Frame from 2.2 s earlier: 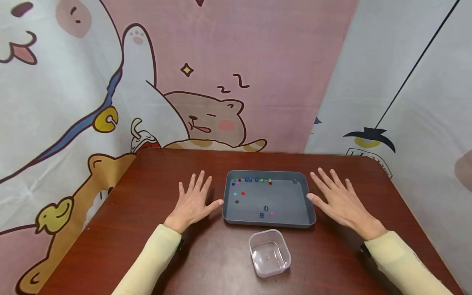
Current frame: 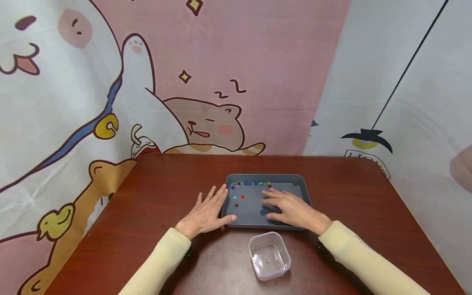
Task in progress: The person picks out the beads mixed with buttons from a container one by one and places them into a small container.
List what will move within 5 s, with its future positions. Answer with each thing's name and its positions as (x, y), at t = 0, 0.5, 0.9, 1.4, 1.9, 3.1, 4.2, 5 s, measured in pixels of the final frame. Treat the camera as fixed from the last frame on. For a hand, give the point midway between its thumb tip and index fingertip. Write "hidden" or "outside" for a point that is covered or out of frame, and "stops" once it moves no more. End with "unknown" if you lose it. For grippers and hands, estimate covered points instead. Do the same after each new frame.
green glass bead: (266, 211) (268, 212) (268, 212) (271, 205) (275, 203) (276, 223) (268, 253) (262, 248)
right hand: (270, 210) (271, 214) (272, 215) (276, 208) (280, 207) (280, 226) (273, 247) (272, 212)

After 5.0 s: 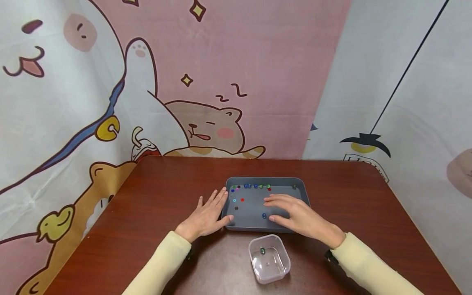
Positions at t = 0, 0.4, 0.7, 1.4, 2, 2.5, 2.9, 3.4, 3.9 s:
blue glass bead: (264, 216) (264, 216) (264, 216) (264, 216) (265, 216) (265, 215) (265, 213) (269, 209) (274, 212)

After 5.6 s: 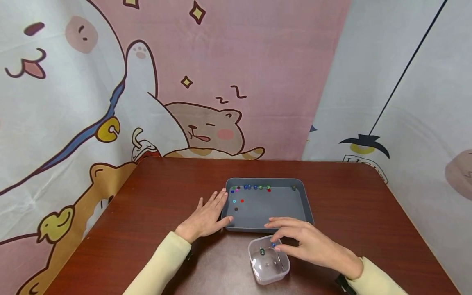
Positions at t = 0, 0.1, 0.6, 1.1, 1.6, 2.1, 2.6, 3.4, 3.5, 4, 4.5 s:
blue glass bead: (274, 245) (273, 247) (266, 251) stops
right hand: (279, 249) (279, 252) (279, 251) (297, 206) (307, 193) (308, 197) unknown

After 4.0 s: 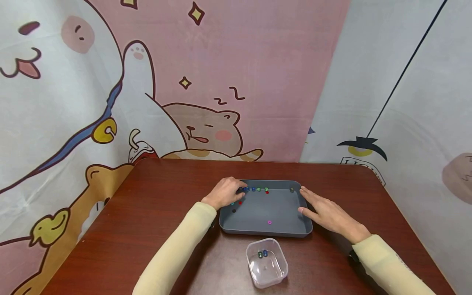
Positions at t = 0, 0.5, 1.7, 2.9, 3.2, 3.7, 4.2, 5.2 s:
blue glass bead: (244, 189) (244, 193) (244, 195) (260, 210) (263, 226) (267, 247) (267, 260) (255, 257)
left hand: (251, 191) (251, 194) (250, 197) (266, 213) (270, 228) (273, 249) (272, 263) (269, 223)

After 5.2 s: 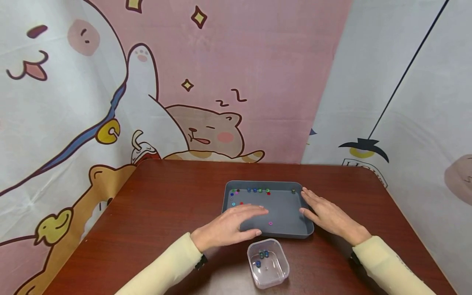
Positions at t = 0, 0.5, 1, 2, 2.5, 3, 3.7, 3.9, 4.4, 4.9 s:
left hand: (270, 224) (265, 198) (262, 191) (259, 192) (256, 191) (256, 194) (258, 196) stops

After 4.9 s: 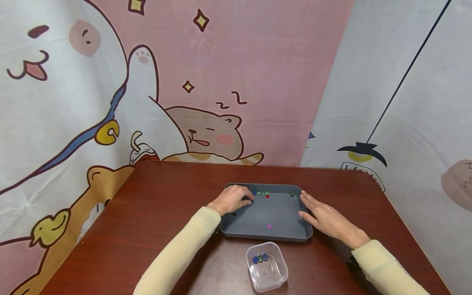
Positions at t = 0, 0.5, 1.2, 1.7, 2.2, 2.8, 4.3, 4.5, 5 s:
blue glass bead: (251, 200) (257, 198) (264, 209) (267, 227) (268, 250) (264, 266) stops
left hand: (258, 202) (262, 200) (271, 212) (274, 230) (274, 253) (271, 269) (262, 199) stops

